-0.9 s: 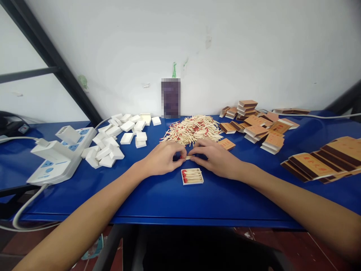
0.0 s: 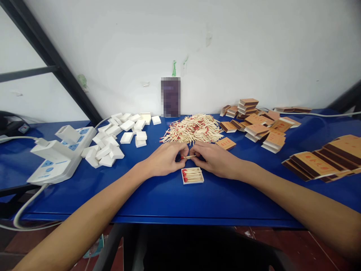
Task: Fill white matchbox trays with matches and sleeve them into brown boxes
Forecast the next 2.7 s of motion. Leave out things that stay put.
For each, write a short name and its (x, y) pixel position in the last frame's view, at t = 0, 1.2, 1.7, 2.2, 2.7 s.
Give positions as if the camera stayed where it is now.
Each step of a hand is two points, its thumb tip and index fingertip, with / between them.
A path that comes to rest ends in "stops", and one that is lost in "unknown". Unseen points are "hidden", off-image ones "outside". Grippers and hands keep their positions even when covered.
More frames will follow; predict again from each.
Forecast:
white matchbox tray with matches: (192, 175) (192, 173) (193, 164) stops
small bunch of matches: (188, 157) (193, 171) hidden hidden hidden
left hand: (184, 160)/(185, 160) (192, 181)/(192, 170) (194, 173)/(189, 167) (192, 172)/(186, 161) (189, 170)/(189, 158)
right hand: (193, 158)/(195, 160) (207, 208)/(214, 200) (210, 179)/(207, 184) (195, 162)/(195, 164) (197, 164)/(195, 166)

